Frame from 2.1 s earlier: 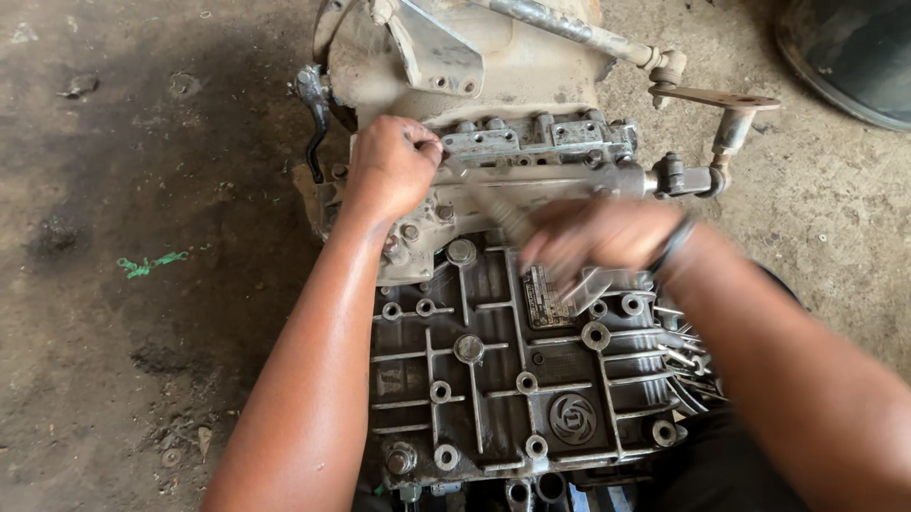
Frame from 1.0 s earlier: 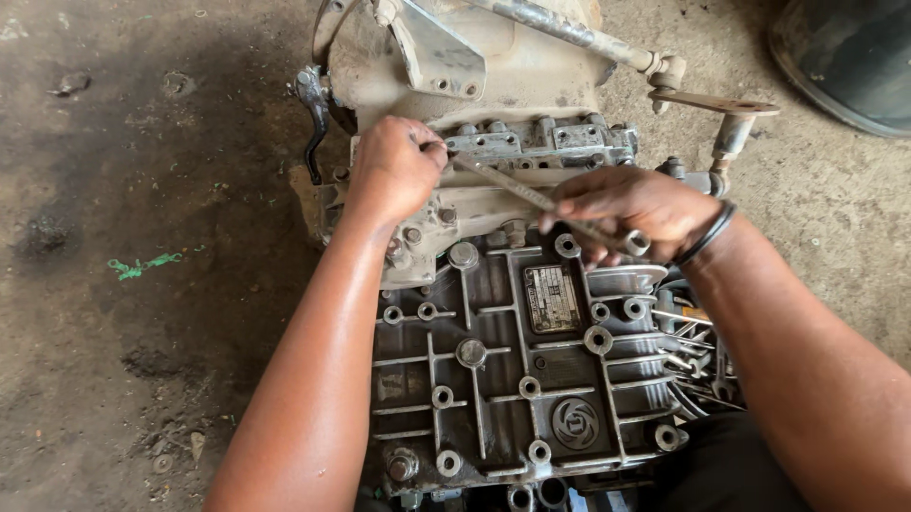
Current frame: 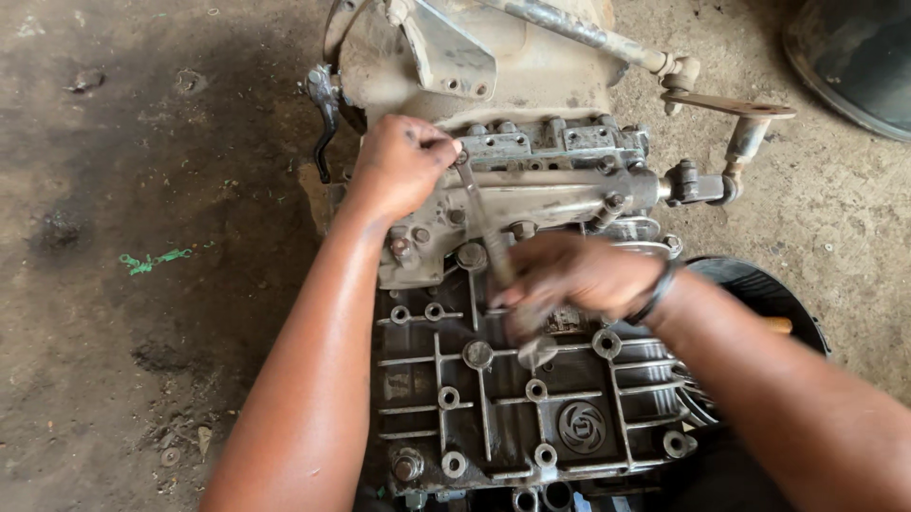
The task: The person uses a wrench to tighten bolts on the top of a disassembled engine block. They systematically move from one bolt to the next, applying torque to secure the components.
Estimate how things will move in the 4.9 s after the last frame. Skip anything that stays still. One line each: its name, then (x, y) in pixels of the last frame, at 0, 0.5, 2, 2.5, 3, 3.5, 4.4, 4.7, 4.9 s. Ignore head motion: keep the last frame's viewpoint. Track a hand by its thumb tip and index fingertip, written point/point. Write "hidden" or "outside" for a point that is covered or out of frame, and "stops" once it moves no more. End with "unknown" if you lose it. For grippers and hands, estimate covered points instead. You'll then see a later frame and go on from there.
long steel ring wrench: (497, 253) (442, 256) (558, 197) (513, 239) (441, 255) (450, 255) (541, 209) (453, 254) (510, 246)
right hand: (509, 291)/(497, 291) (449, 293)/(434, 279) (570, 222)/(551, 224) (532, 261)/(509, 256) (453, 296)/(427, 285) (466, 279)/(449, 269) (563, 235)/(544, 235) (458, 285)/(448, 284) (533, 270)/(517, 261)

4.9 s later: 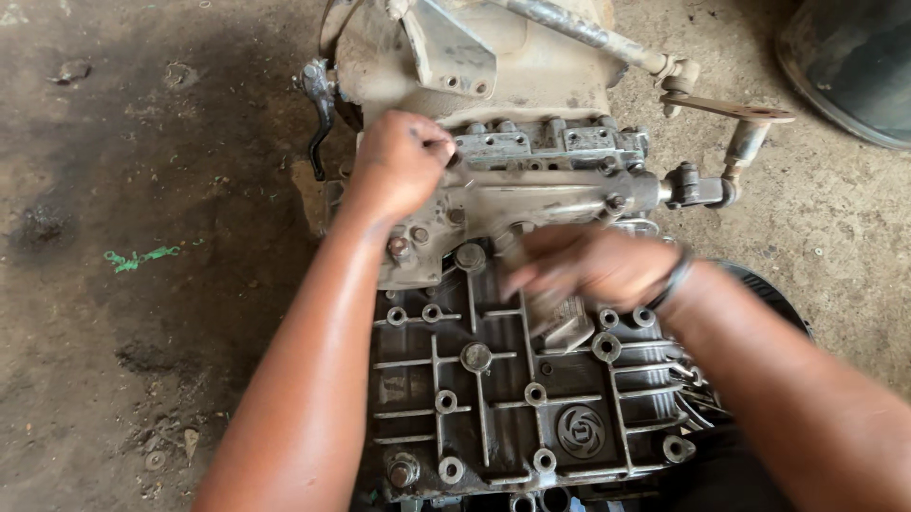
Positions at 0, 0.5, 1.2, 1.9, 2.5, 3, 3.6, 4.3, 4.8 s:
long steel ring wrench: (505, 249) (533, 229) (556, 193) (542, 205) (547, 162) (554, 133) (496, 258) (558, 167) (451, 262)
right hand: (527, 273)/(511, 264) (550, 243)/(531, 249) (580, 210)/(564, 227) (556, 214)/(530, 236) (606, 150)/(601, 149) (635, 115)/(634, 104) (523, 324)/(517, 315) (632, 168)/(608, 177) (456, 314)/(455, 313)

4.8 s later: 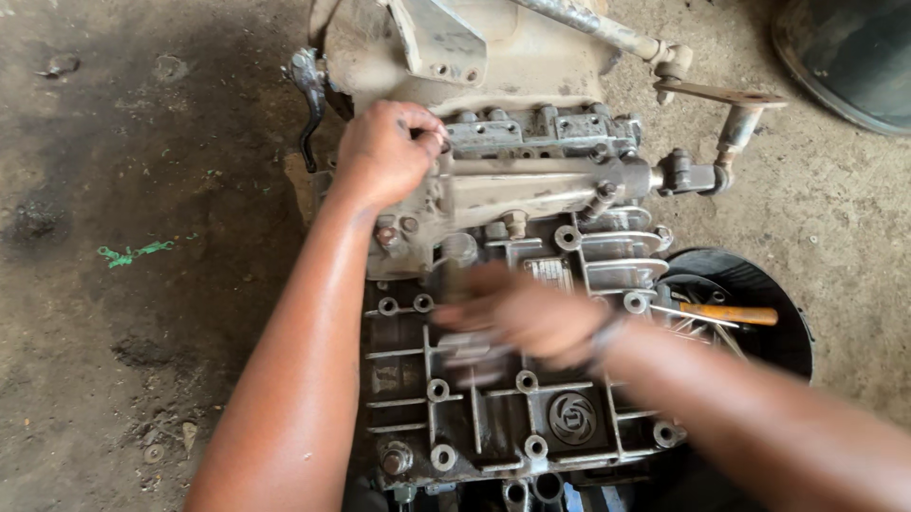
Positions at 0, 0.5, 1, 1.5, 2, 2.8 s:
long steel ring wrench: (450, 253) (567, 157) (565, 165) (563, 147) (543, 200) (565, 151)
right hand: (455, 306)/(454, 305) (628, 173)/(587, 190) (637, 174)/(588, 196) (640, 130)/(606, 150) (585, 259)/(582, 267) (643, 155)/(607, 172)

